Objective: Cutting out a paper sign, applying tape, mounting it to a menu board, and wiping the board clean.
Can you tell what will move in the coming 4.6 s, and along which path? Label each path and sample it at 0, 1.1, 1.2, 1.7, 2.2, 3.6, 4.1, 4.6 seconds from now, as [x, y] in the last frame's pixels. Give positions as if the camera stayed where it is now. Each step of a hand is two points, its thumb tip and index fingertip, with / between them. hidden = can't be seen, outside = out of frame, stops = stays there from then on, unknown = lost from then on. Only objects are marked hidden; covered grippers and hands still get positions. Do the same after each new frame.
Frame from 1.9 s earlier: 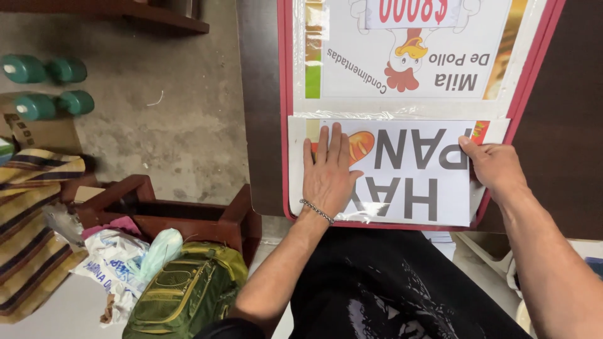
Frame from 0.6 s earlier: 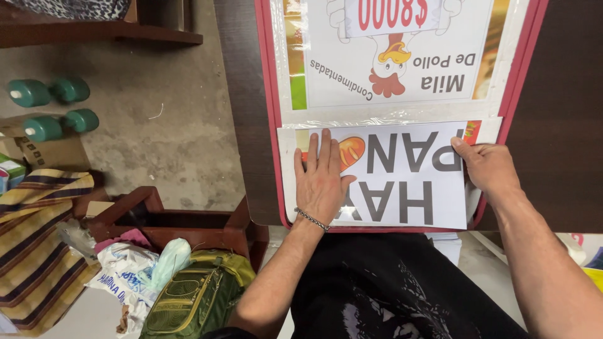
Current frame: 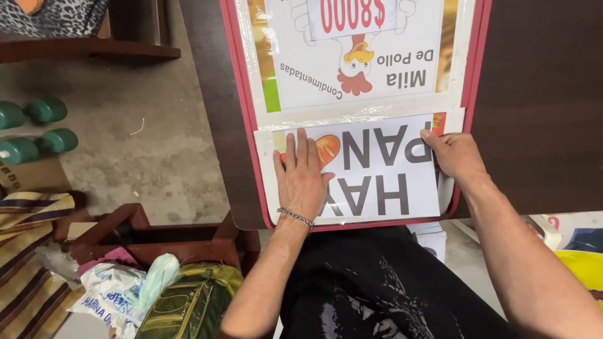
right hand: [429, 138]/[430, 156] [382, 152]/[373, 147] [362, 169]/[352, 163] [351, 213]/[337, 175] [356, 232]/[337, 175] [393, 253]/[398, 215] [392, 225]/[384, 210] [342, 210]/[331, 190]

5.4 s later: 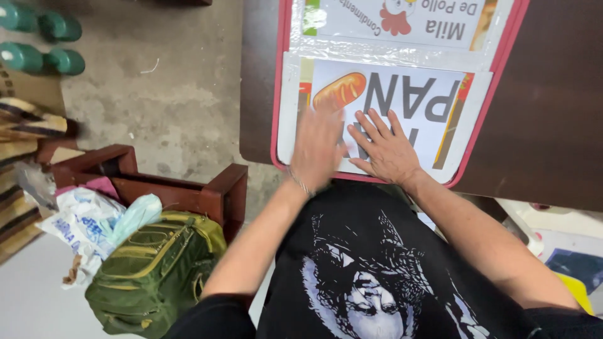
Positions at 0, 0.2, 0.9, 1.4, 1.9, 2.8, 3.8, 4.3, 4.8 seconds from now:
left hand: [356, 139]/[344, 106] [376, 207]/[368, 169] [351, 188]/[322, 153] [330, 153]/[275, 145] [318, 152]/[277, 148] [328, 167]/[311, 161] [347, 185]/[325, 161] [337, 173]/[313, 173] [350, 169]/[322, 153]
right hand: [348, 161]/[348, 127] [350, 160]/[348, 126] [352, 163]/[351, 125] [352, 163]/[352, 126] [353, 163]/[353, 126] [354, 161]/[354, 125] [366, 176]/[362, 145] [456, 165]/[491, 132] [454, 163]/[486, 126]

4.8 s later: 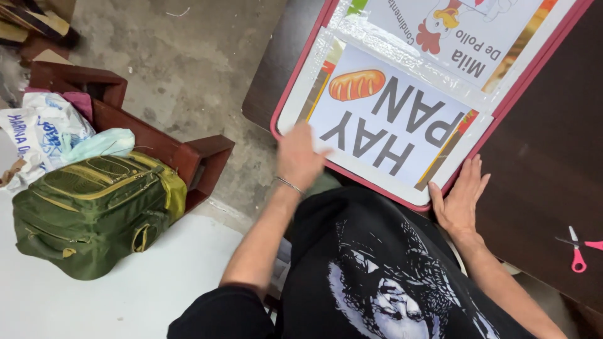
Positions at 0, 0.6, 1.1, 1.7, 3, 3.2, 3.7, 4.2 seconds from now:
left hand: [338, 153]/[317, 129] [351, 158]/[336, 142] [324, 142]/[318, 129] [350, 159]/[351, 151] [412, 174]/[346, 179] [408, 191]/[350, 185] [434, 213]/[421, 188] [429, 219]/[417, 194]
right hand: [432, 183]/[471, 159] [432, 184]/[468, 157] [384, 144]/[360, 129] [406, 120]/[361, 117] [405, 138]/[363, 116] [405, 140]/[362, 118] [404, 138]/[363, 115] [408, 132]/[363, 115]

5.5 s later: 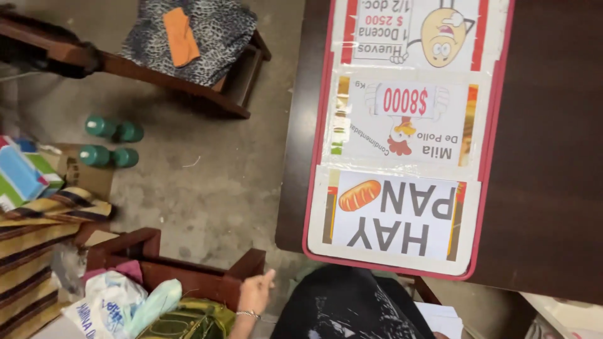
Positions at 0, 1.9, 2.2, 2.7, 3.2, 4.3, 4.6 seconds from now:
orange cloth: [181, 37] [243, 117] [250, 227] [278, 282] [299, 264] [312, 243] [350, 242]
left hand: [272, 271]/[267, 292] [225, 107]/[226, 105] [241, 220]/[235, 227] [252, 283]/[262, 266] [335, 271]/[328, 282] [339, 253]/[340, 243] [380, 251]/[376, 239]

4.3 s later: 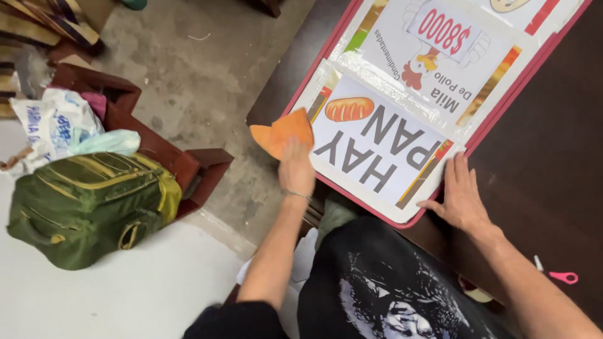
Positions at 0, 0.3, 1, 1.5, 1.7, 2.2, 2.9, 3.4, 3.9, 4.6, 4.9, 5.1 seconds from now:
orange cloth: [284, 134] [320, 149] [376, 180] [359, 172] [387, 189] [386, 196] [369, 184] [348, 178] [330, 166] [291, 128] [346, 165] [290, 125]
left hand: [304, 156]/[309, 148] [342, 172]/[344, 161] [385, 198]/[391, 186] [383, 196]/[384, 184] [399, 211]/[402, 197] [396, 227]/[406, 212] [380, 207]/[386, 197] [353, 194]/[359, 180] [336, 182]/[340, 167] [308, 148]/[305, 131] [350, 183]/[355, 169] [314, 145]/[308, 134]

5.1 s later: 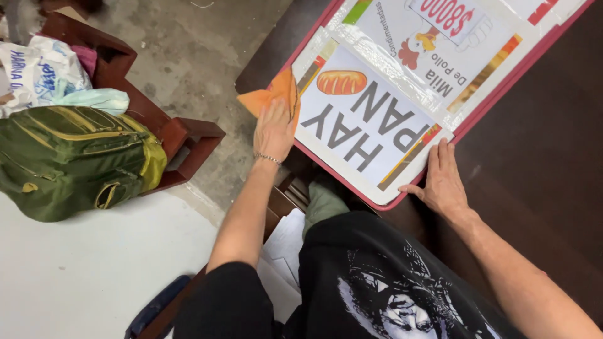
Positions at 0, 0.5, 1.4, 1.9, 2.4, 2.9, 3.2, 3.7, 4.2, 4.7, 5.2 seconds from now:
red-framed menu board: [415, 58] [415, 58] [415, 58] [415, 58] [415, 58] [415, 58] [415, 58] [415, 58] [415, 58] [436, 32] [444, 24]
orange cloth: [273, 98] [292, 122] [353, 176] [309, 152] [259, 95] [354, 179] [387, 198] [430, 244] [535, 204] stops
left hand: [296, 122]/[291, 109] [324, 151]/[324, 143] [368, 200]/[362, 199] [344, 175]/[344, 175] [283, 113]/[293, 111] [378, 198]/[384, 192] [425, 231]/[419, 215] [463, 251]/[463, 239] [539, 158]/[541, 93] [287, 65]/[272, 51] [306, 60]/[288, 44]
right hand: [398, 191]/[434, 148] [400, 193]/[435, 149] [402, 194]/[433, 147] [403, 194]/[435, 148] [404, 193]/[434, 147] [411, 192]/[434, 150] [406, 239]/[410, 211] [469, 264]/[472, 261] outside [416, 181]/[406, 194] [415, 181]/[402, 195]

